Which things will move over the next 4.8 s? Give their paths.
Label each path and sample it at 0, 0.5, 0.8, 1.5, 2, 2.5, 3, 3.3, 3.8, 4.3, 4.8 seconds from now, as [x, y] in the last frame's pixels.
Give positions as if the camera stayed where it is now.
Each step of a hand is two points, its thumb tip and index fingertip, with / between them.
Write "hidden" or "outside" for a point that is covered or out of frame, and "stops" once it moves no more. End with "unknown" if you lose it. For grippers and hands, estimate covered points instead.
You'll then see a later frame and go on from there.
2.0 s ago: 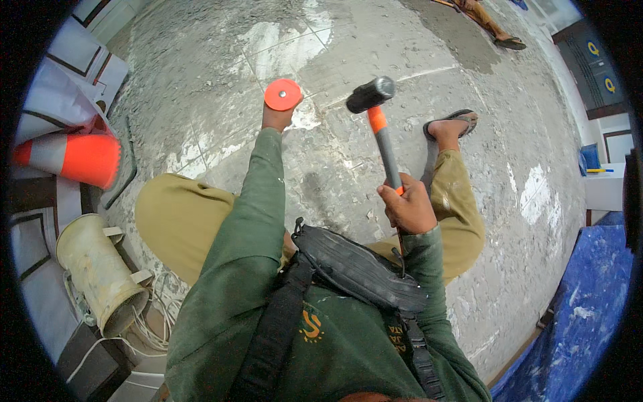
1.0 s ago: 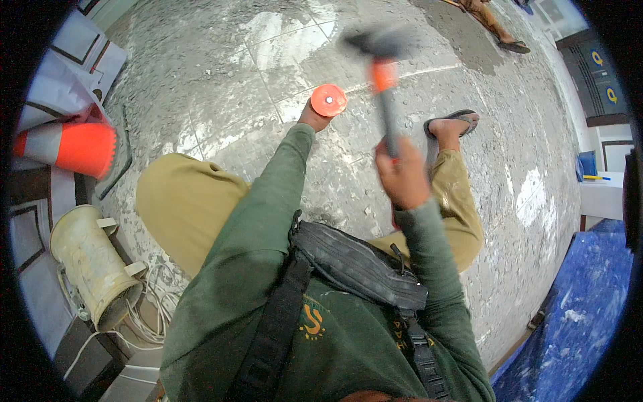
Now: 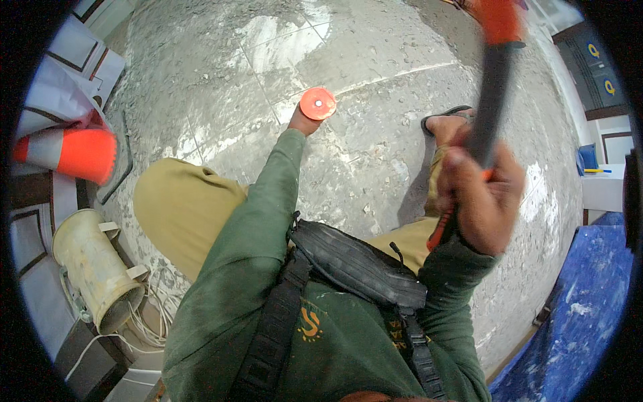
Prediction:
chisel with orange hand guard: [318, 104] [316, 114] [311, 97] [344, 107] [354, 117] [360, 127] [347, 116] [302, 100] [274, 98] [316, 102] [314, 96]
sledgehammer with gray and orange handle: [490, 95] [364, 149] [415, 132] [555, 118] [435, 128] [395, 166] [400, 193] [385, 194] [385, 195] [386, 194] [416, 126]
left hand: [333, 111]/[328, 101] [324, 113]/[324, 108] [330, 102]/[324, 93] [350, 115]/[346, 101] [357, 122]/[354, 108] [373, 132]/[371, 120] [358, 120]/[354, 109] [318, 95]/[311, 92] [290, 87]/[286, 88] [336, 104]/[326, 94] [332, 104]/[326, 104]
right hand: [454, 151]/[454, 150] [365, 181]/[371, 185] [402, 173]/[407, 178] [480, 115]/[478, 118] [419, 167]/[423, 174] [389, 194]/[393, 200] [390, 212]/[394, 219] [379, 215]/[384, 223] [378, 216]/[384, 222] [380, 216]/[384, 223] [409, 170]/[408, 167]

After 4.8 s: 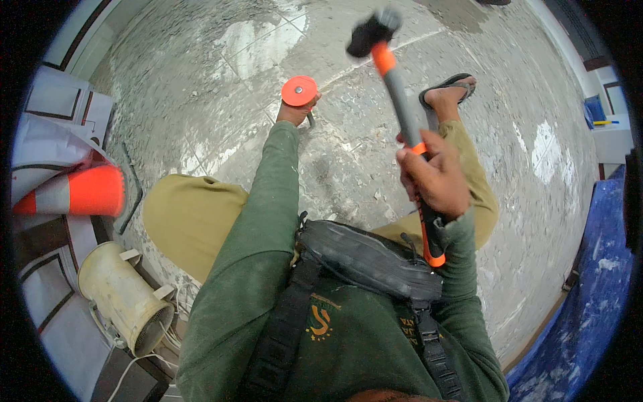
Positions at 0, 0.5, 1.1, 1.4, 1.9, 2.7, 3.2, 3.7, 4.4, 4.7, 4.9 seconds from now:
chisel with orange hand guard: [299, 92] [308, 103] [330, 101] [299, 102] [274, 98] [314, 102] [323, 102] [308, 97] [336, 102] [300, 99] [310, 99]
sledgehammer with gray and orange handle: [401, 106] [349, 131] [376, 117] [399, 144] [392, 159] [490, 75] [376, 129] [482, 96] [391, 134] [485, 113] [513, 117]
left hand: [320, 96]/[313, 97] [332, 95]/[330, 89] [337, 108]/[332, 94] [310, 101]/[306, 93] [295, 90]/[285, 86] [334, 103]/[323, 93] [341, 105]/[337, 100] [328, 98]/[319, 92] [349, 108]/[347, 103] [323, 99]/[316, 97] [331, 101]/[323, 95]
right hand: [402, 154]/[401, 151] [365, 164]/[372, 165] [378, 157]/[384, 158] [393, 174]/[399, 179] [387, 185]/[397, 191] [461, 130]/[458, 122] [380, 173]/[388, 177] [455, 143]/[456, 140] [395, 179]/[402, 184] [460, 157]/[462, 160] [480, 161]/[480, 159]

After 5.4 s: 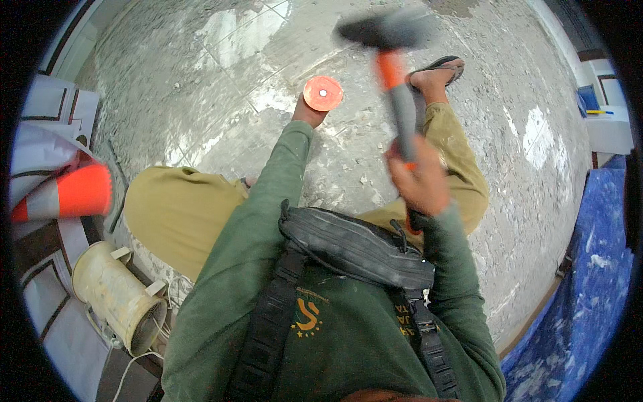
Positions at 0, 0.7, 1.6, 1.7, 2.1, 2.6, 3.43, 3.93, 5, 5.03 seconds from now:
chisel with orange hand guard: [323, 93] [309, 92] [297, 88] [289, 87] [317, 98] [319, 98] [319, 95] [331, 101] [293, 87] [296, 89]
sledgehammer with gray and orange handle: [403, 111] [434, 109] [402, 131] [406, 123] [470, 106] [378, 136] [519, 110] [382, 132] [399, 139] [398, 139]
left hand: [336, 100]/[332, 89] [329, 95]/[320, 87] [309, 92]/[304, 84] [309, 88]/[303, 83] [335, 103]/[326, 93] [337, 101]/[337, 97] [339, 101]/[330, 92] [345, 105]/[344, 97] [317, 87]/[309, 84] [320, 88]/[312, 86]
right hand: [397, 160]/[401, 154] [422, 164]/[426, 166] [395, 178]/[401, 177] [401, 175]/[406, 175] [438, 165]/[441, 164] [383, 180]/[390, 182] [476, 160]/[477, 151] [385, 171]/[391, 173] [396, 182]/[402, 186] [395, 183]/[401, 187]

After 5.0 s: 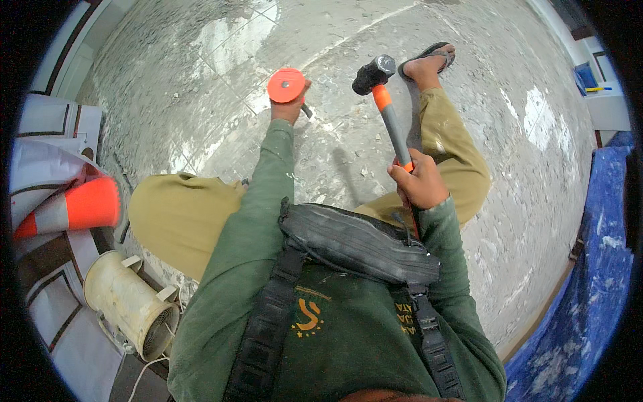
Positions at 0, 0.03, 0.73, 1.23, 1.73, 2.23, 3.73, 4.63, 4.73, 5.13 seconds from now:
chisel with orange hand guard: [286, 86] [289, 88] [317, 98] [289, 95] [305, 95] [300, 100] [317, 87] stops
sledgehammer with gray and orange handle: [392, 126] [390, 125] [425, 77] [378, 102] [400, 82] [345, 121] [474, 45] [473, 48] [383, 80] [408, 60]
left hand: [309, 84]/[301, 83] [312, 85]/[304, 84] [335, 102]/[326, 91] [312, 91]/[305, 91] [327, 96]/[313, 88] [324, 96]/[312, 83] [333, 92]/[324, 84] [329, 93]/[321, 86] [330, 88]/[322, 81] [333, 90]/[322, 83]
right hand: [392, 168]/[399, 173] [392, 169]/[398, 173] [392, 131]/[399, 123] [383, 153]/[393, 152] [401, 145]/[408, 146] [366, 154]/[373, 154] [444, 92]/[446, 89] [415, 102]/[417, 94] [382, 127]/[387, 119] [402, 109]/[409, 114]

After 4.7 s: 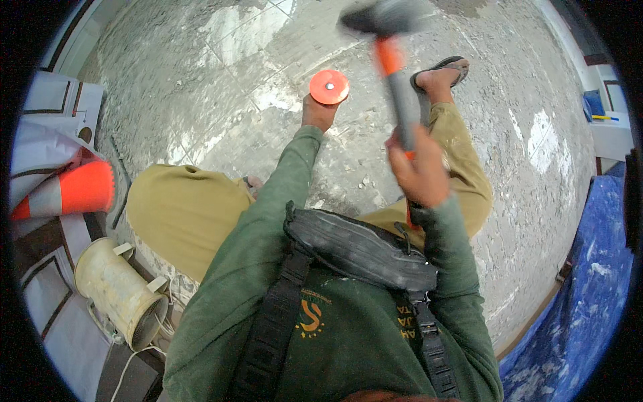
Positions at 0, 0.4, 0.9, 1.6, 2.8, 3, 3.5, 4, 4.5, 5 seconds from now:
chisel with orange hand guard: [329, 87] [327, 87] [326, 84] [339, 87] [315, 101] [305, 88] [290, 84] [320, 113] [322, 136] [313, 156]
sledgehammer with gray and orange handle: [402, 100] [432, 86] [395, 123] [384, 118] [365, 167] [364, 166] [368, 167] [376, 172] [396, 161] [387, 143]
left hand: [341, 94]/[334, 85] [344, 96]/[333, 88] [346, 92]/[335, 84] [354, 97]/[343, 82] [327, 102]/[322, 97] [317, 71]/[314, 71] [323, 72]/[314, 69] [340, 123]/[331, 118] [329, 141]/[320, 136] [330, 107]/[324, 111]
right hand: [394, 149]/[400, 141] [419, 137]/[425, 142] [391, 161]/[398, 164] [383, 156]/[390, 160] [363, 184]/[367, 191] [360, 185]/[367, 190] [360, 187]/[369, 176] [370, 184]/[370, 160] [404, 172]/[416, 157] [376, 114]/[385, 108]

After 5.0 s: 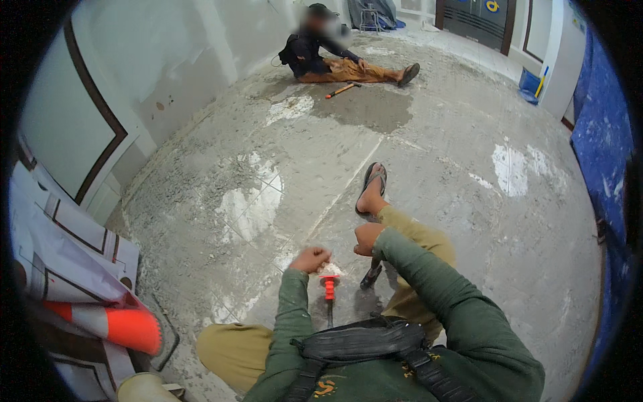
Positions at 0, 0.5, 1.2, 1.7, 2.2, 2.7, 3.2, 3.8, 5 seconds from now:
sledgehammer with gray and orange handle: [375, 263] [365, 260] [361, 252] [365, 255] [362, 254] stops
left hand: [327, 256]/[325, 260] outside outside outside outside outside outside outside outside
right hand: [358, 248]/[363, 240] [335, 236]/[344, 231] [333, 229]/[343, 224] [335, 232]/[344, 226] [332, 231]/[341, 226] [333, 228]/[341, 224] [330, 227]/[339, 226] stops

